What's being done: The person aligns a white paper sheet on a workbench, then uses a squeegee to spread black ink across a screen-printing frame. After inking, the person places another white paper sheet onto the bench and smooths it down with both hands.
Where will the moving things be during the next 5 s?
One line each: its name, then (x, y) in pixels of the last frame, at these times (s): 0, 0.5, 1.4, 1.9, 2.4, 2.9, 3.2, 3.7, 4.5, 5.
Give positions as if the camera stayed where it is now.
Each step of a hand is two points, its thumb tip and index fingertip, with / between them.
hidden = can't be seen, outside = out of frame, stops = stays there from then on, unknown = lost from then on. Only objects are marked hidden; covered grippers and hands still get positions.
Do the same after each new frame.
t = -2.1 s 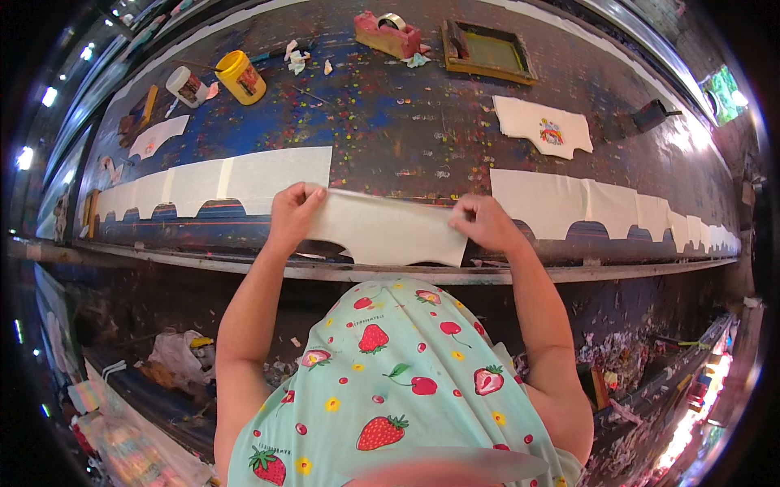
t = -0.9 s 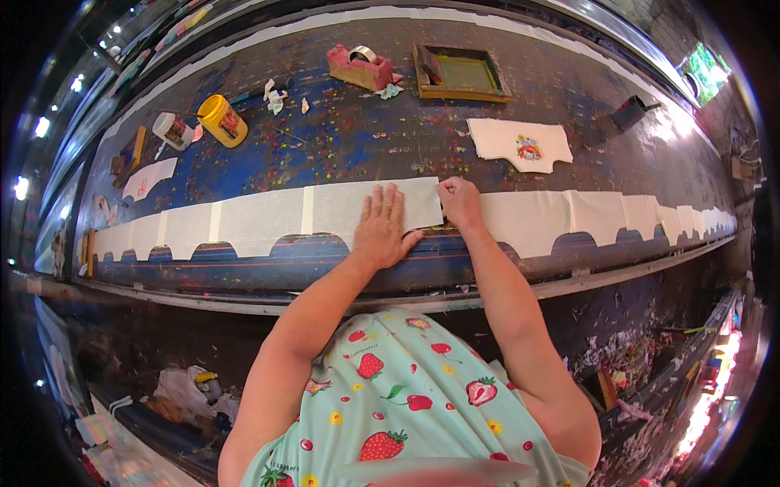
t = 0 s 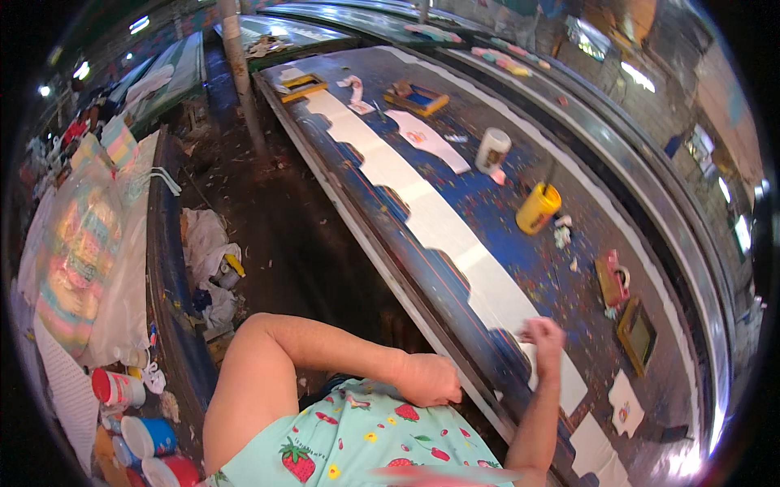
wooden screen-printing frame with black ink: (301, 88) (301, 88) (301, 88) (301, 88) (301, 89) (302, 85) (314, 101) (321, 109) stops
paint-stained squeegee: hidden hidden (283, 89) (283, 89) (283, 89) (285, 91) (295, 103) (297, 99) (304, 98) (329, 89)
left hand: (439, 407)/(447, 401) (320, 306)/(327, 302) (272, 135)/(278, 136) (283, 82)/(285, 79) (293, 97)/(300, 90) (292, 93)/(296, 89) (306, 106)/(309, 102) (309, 117)/(312, 114) stops
right hand: (530, 323)/(526, 322) (173, 249)/(176, 231) (277, 112)/(279, 114) (295, 104)/(297, 105) (289, 109)/(300, 106) (286, 111)/(296, 108) (299, 124)/(310, 122) (287, 123)/(295, 113) (308, 114)/(311, 111) (338, 105)/(340, 100)

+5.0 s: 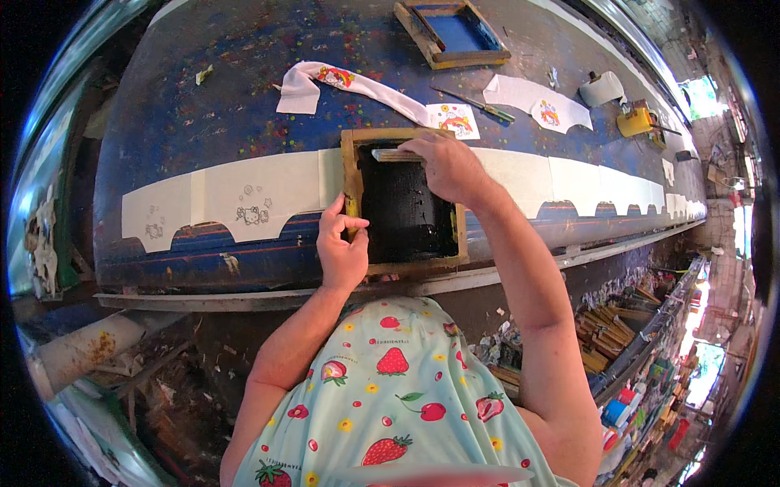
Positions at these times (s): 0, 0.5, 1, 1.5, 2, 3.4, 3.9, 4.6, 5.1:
wooden screen-printing frame with black ink: (403, 200) (403, 200) (454, 197) (522, 197) (516, 195) (517, 194) (518, 197) (520, 196) (581, 200)
paint-stained squeegee: (400, 155) (406, 251) (464, 256) (533, 245) (538, 243) (538, 210) (530, 162) (543, 244) (590, 238)
left hand: (362, 230)/(361, 225) (358, 229)/(357, 225) (393, 226)/(398, 222) (475, 220)/(481, 214) (469, 217)/(470, 212) (474, 219)/(476, 216) (474, 218)/(476, 216) (467, 214)/(472, 208) (544, 213)/(550, 210)
right hand: (430, 161)/(407, 145) (421, 270)/(403, 248) (488, 257)/(494, 238) (546, 250)/(550, 235) (530, 261)/(527, 245) (543, 213)/(530, 202) (531, 168)/(516, 154) (537, 261)/(540, 241) (591, 243)/(596, 230)

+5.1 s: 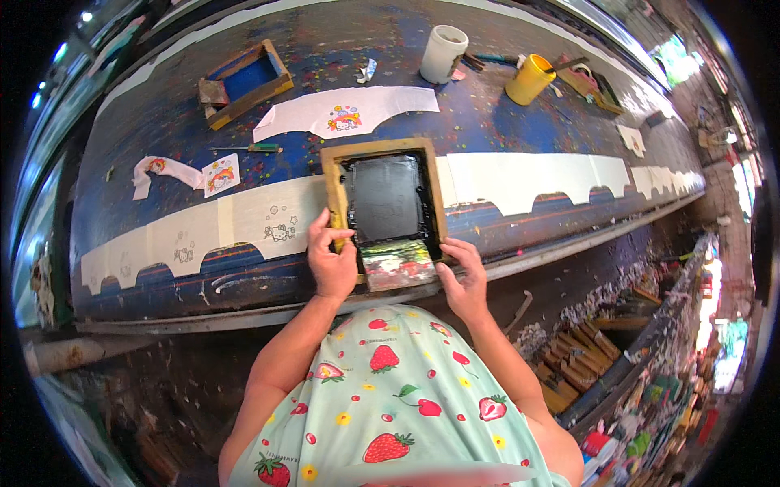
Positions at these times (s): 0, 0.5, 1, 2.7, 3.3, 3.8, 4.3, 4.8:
wooden screen-printing frame with black ink: (386, 212) (407, 209) (410, 209) (500, 199) (503, 191) (507, 192) (504, 197) (525, 190)
paint-stained squeegee: (399, 264) (415, 259) (406, 186) (520, 240) (525, 231) (503, 160) (519, 234) (534, 235)
left hand: (346, 240)/(348, 235) (367, 237)/(367, 230) (361, 231)/(359, 210) (469, 224)/(473, 212) (474, 222)/(478, 212) (475, 216)/(478, 203) (472, 216)/(470, 195) (492, 213)/(497, 201)
right hand: (438, 267)/(444, 248) (427, 279)/(419, 256) (428, 188)/(413, 178) (541, 252)/(544, 237) (544, 233)/(530, 224) (523, 163)/(508, 154) (533, 247)/(523, 232) (560, 240)/(562, 224)

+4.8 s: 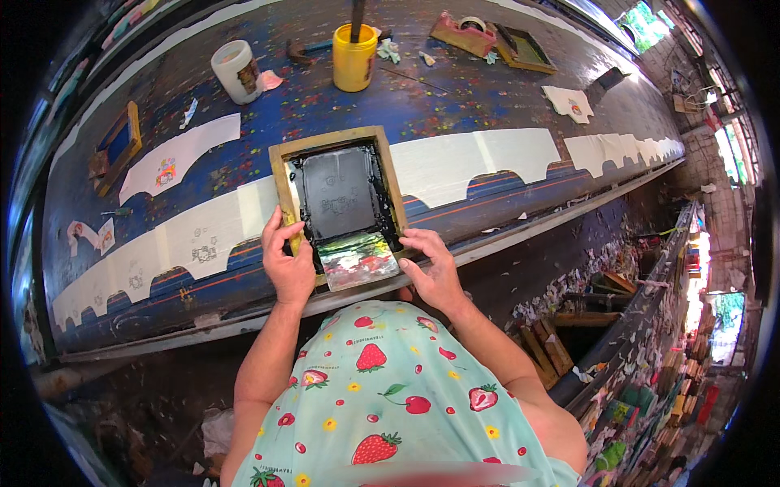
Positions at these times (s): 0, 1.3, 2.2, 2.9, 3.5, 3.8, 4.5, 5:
wooden screen-printing frame with black ink: (340, 205) (427, 184) (428, 187) (484, 170) (507, 168) stops
paint-stained squeegee: (358, 261) (451, 184) (454, 227) (524, 208) (549, 200) (549, 195) (531, 132) (547, 195)
left hand: (303, 240)/(302, 226) (393, 207)/(390, 189) (397, 212)/(395, 195) (467, 196)/(472, 180) (497, 191)/(499, 177) (496, 191)/(498, 178) stops
right hand: (402, 263)/(403, 241) (460, 183)/(446, 178) (468, 243)/(453, 229) (535, 216)/(537, 199) (547, 220)/(545, 201) (553, 205)/(542, 196) (530, 138)/(516, 128) (548, 214)/(538, 199)

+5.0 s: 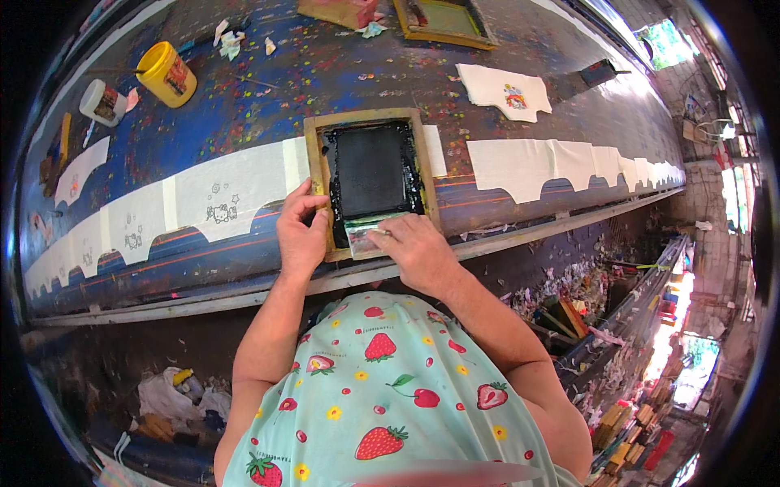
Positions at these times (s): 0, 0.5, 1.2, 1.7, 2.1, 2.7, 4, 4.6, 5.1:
paint-stained squeegee: (374, 235) (376, 236) (403, 236) stops
white cut-out sheet: (512, 167) (499, 167) (537, 197) (519, 229) (477, 158) (476, 157) (469, 152) stops
white cut-out sheet: (575, 161) (575, 161) (575, 161) (575, 161) (575, 161) (575, 161) (573, 165) (590, 211) (556, 156)
left hand: (322, 212)/(324, 199) (341, 201)/(335, 177) (507, 187)/(520, 169) (462, 227)/(460, 222) (415, 136)/(422, 125) (414, 130)/(421, 118) (536, 151)/(520, 126) (531, 210)/(528, 205) (492, 134)/(488, 134)
right hand: (393, 256)/(373, 235) (505, 174)/(506, 160) (547, 218)/(547, 214) (538, 213)/(538, 212) (511, 143)/(506, 140) (514, 139)/(511, 138) (570, 145)/(572, 142) (589, 200)/(585, 196) (559, 143)/(558, 146)

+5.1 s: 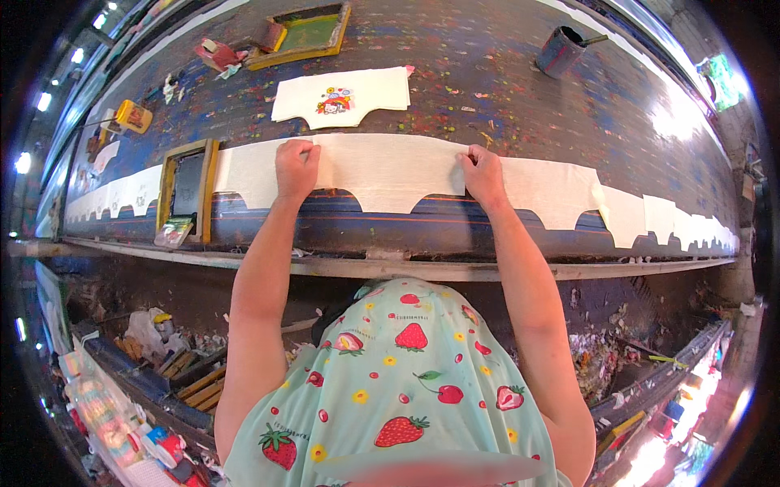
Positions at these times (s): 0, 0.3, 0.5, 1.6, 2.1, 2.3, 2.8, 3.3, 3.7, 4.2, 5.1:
white cut-out sheet: (548, 191) (548, 191) (548, 191) (568, 197) (560, 275) (546, 241) (527, 184) (553, 175) (561, 171) (591, 192) (591, 192)
white cut-out sheet: (622, 215) (622, 215) (622, 215) (622, 215) (622, 215) (622, 215) (622, 215) (622, 215) (614, 215) (610, 213) (604, 223)
left hand: (316, 148)/(311, 148) (317, 151)/(312, 151) (319, 153)/(315, 143) (523, 193)/(518, 151) (444, 252)/(447, 242) (428, 200)/(416, 207) (427, 145)/(418, 146) (504, 193)/(498, 154) (561, 206)/(557, 163) (574, 176)/(559, 140) (546, 193)/(535, 189)
right hand: (457, 155)/(463, 161) (462, 155)/(466, 162) (463, 155)/(468, 161) (575, 173)/(575, 168) (574, 272)/(567, 261) (559, 223)/(554, 219) (552, 169)/(547, 170) (554, 172)/(552, 171) (602, 194)/(603, 190) (625, 199)/(627, 194) (617, 202)/(614, 205)

